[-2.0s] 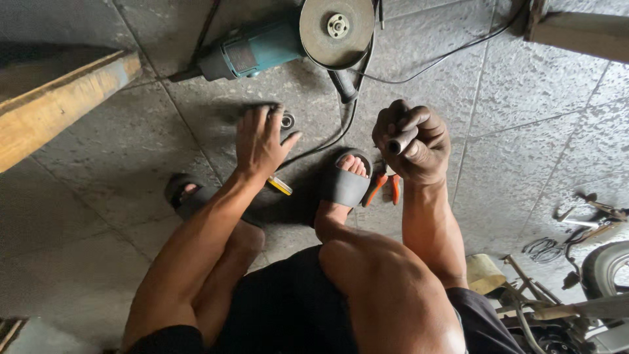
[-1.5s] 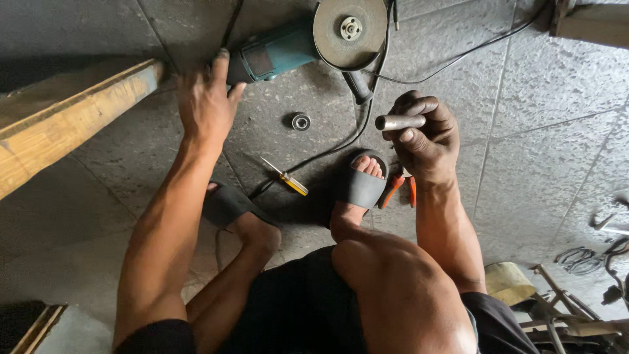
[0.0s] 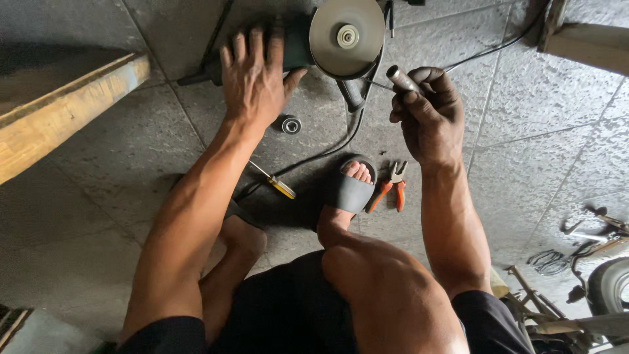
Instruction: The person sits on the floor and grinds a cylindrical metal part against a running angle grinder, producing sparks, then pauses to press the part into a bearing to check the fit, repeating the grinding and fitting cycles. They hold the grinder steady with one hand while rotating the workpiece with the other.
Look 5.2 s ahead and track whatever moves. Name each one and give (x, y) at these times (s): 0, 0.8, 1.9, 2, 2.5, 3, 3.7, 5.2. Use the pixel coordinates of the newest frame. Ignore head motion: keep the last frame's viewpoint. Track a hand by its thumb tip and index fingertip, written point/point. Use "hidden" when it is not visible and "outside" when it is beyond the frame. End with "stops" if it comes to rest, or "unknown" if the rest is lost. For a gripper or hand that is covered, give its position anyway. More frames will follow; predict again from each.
short metal tube: (406, 83) (391, 58) (387, 51) (385, 52) (388, 56) (392, 60) (389, 60) (395, 59)
right hand: (410, 93)/(414, 81) (395, 65)/(398, 58) (391, 60)/(394, 53) (389, 61)/(394, 54) (395, 63)/(399, 55) (391, 71)/(397, 58) (395, 63)/(400, 57) (396, 68)/(404, 59)

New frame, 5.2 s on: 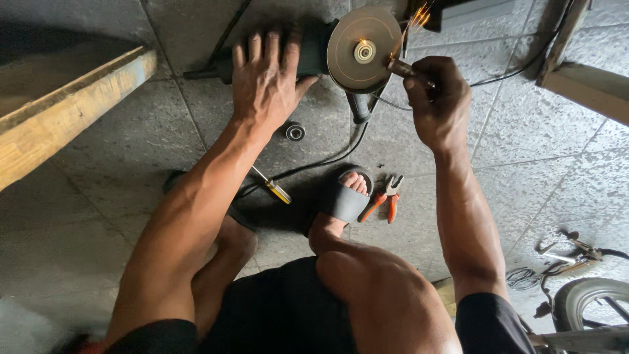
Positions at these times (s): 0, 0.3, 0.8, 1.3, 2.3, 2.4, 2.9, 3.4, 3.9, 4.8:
short metal tube: (409, 73) (409, 68) (407, 73) (412, 63) (409, 69) (414, 68) (409, 66) (415, 60) (410, 59) (407, 59)
right hand: (409, 82)/(417, 73) (408, 81)/(417, 74) (421, 69)/(419, 70) (413, 69)/(421, 59) (410, 72)/(419, 70) (410, 77)/(422, 67) (417, 68)/(417, 70) (414, 70)/(425, 61) (425, 58)/(425, 63) (422, 53)/(418, 61)

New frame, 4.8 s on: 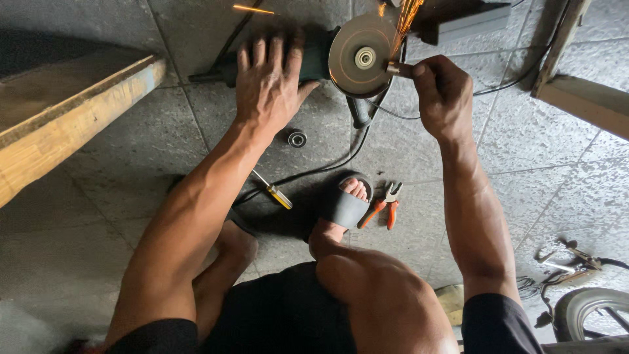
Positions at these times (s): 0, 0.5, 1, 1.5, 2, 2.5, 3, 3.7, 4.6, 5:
right hand: (418, 64)/(414, 72) (415, 68)/(412, 76) (407, 83)/(419, 74) (415, 74)/(418, 67) (411, 81)/(417, 71) (421, 59)/(416, 80) (409, 82)/(421, 70) (422, 64)/(420, 64) (420, 62)/(420, 63) (426, 51)/(419, 78)

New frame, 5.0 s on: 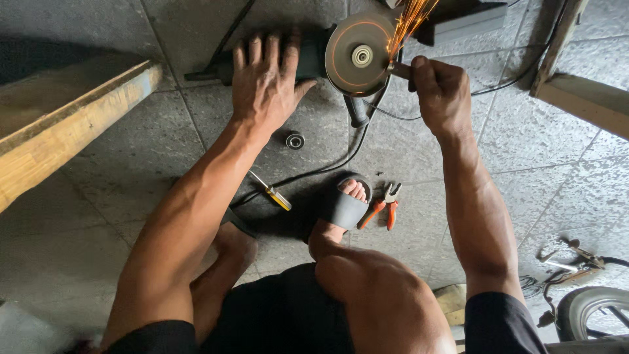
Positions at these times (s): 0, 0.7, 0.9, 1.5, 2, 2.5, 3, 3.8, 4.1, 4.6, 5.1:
left hand: (313, 85)/(293, 28) (312, 84)/(294, 27) (313, 82)/(294, 28) (316, 82)/(296, 32) (301, 83)/(261, 28) (290, 91)/(261, 36) (287, 94)/(261, 37) (296, 87)/(262, 9) (307, 64)/(250, 9) (291, 82)/(226, 24) (270, 95)/(234, 41)
right hand: (419, 57)/(412, 83) (405, 81)/(415, 78) (405, 81)/(413, 79) (400, 89)/(410, 76) (421, 68)/(413, 84) (408, 85)/(414, 77) (402, 88)/(413, 75) (405, 92)/(410, 85) (409, 88)/(415, 84) (406, 90)/(411, 83) (402, 86)/(410, 78)

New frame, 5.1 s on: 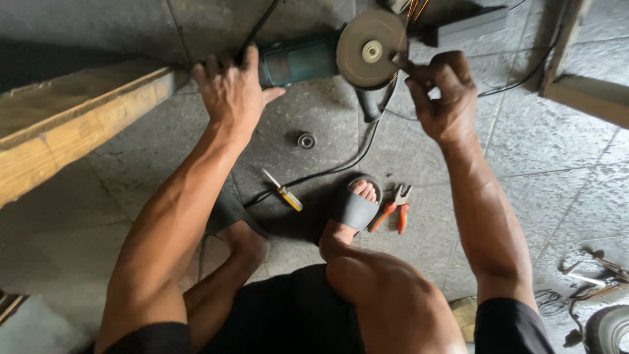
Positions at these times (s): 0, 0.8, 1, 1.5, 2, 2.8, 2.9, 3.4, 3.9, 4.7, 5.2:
short metal tube: (411, 69) (402, 120) (369, 170) (359, 178) (373, 192) (410, 193) hidden hidden hidden hidden hidden
small round ball bearing: (307, 141) (320, 138) (327, 150) (333, 166) (381, 196) (420, 196) (429, 199) (459, 209) (513, 225) (538, 231) (539, 235)
left hand: (284, 94)/(252, 44) (317, 143)/(322, 133) (313, 155)/(331, 139) (326, 178)/(337, 149) (393, 214)/(389, 168) (428, 209)/(427, 168) (431, 212)/(433, 170) (453, 209)/(464, 180) (511, 224)/(536, 190) (546, 234)/(562, 200) (547, 238)/(561, 207)
right hand: (410, 81)/(417, 72) (404, 127)/(411, 124) (371, 178)/(382, 165) (360, 188)/(373, 174) (404, 189)/(390, 170) (407, 175)/(392, 169) (407, 178)/(394, 172) (425, 179)/(410, 172) (460, 179)/(439, 168) (490, 203)/(460, 185) (506, 196)/(476, 178)

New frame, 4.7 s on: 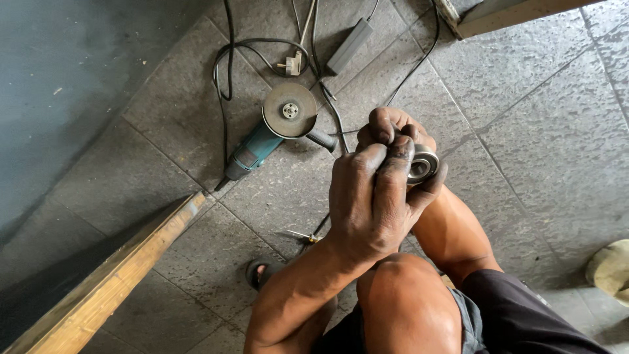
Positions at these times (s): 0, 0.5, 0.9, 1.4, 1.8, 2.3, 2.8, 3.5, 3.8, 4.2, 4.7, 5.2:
short metal tube: hidden hidden hidden (370, 177) (379, 181) (402, 139) (400, 139) (403, 139) (408, 140) (404, 139) stops
small round ball bearing: (422, 165) (421, 168) (406, 170) (342, 174) (366, 177) (396, 138) (395, 135) stops
orange-handled pliers: (408, 227) (408, 227) (408, 227) (408, 227) (408, 227) (408, 227) (408, 227) (408, 227) (408, 227) (414, 182) (420, 161) (420, 145)
left hand: (441, 161)/(404, 138) (440, 165)/(404, 143) (426, 167)/(388, 148) (342, 190)/(339, 153) (366, 187)/(362, 164) (401, 138)/(392, 120) (399, 140)/(389, 120) (401, 140)/(396, 121) (403, 140)/(400, 123) (405, 138)/(400, 123) (408, 139)/(402, 121) (408, 136)/(403, 118)
right hand: (417, 160)/(393, 160) (422, 148)/(400, 148) (413, 136)/(389, 142) (371, 183)/(378, 165) (386, 190)/(384, 175) (406, 140)/(407, 133) (398, 147)/(404, 132) (406, 139)/(405, 134) (416, 141)/(418, 135) (411, 209)/(442, 176) (417, 183)/(438, 167) (415, 169)/(432, 153)

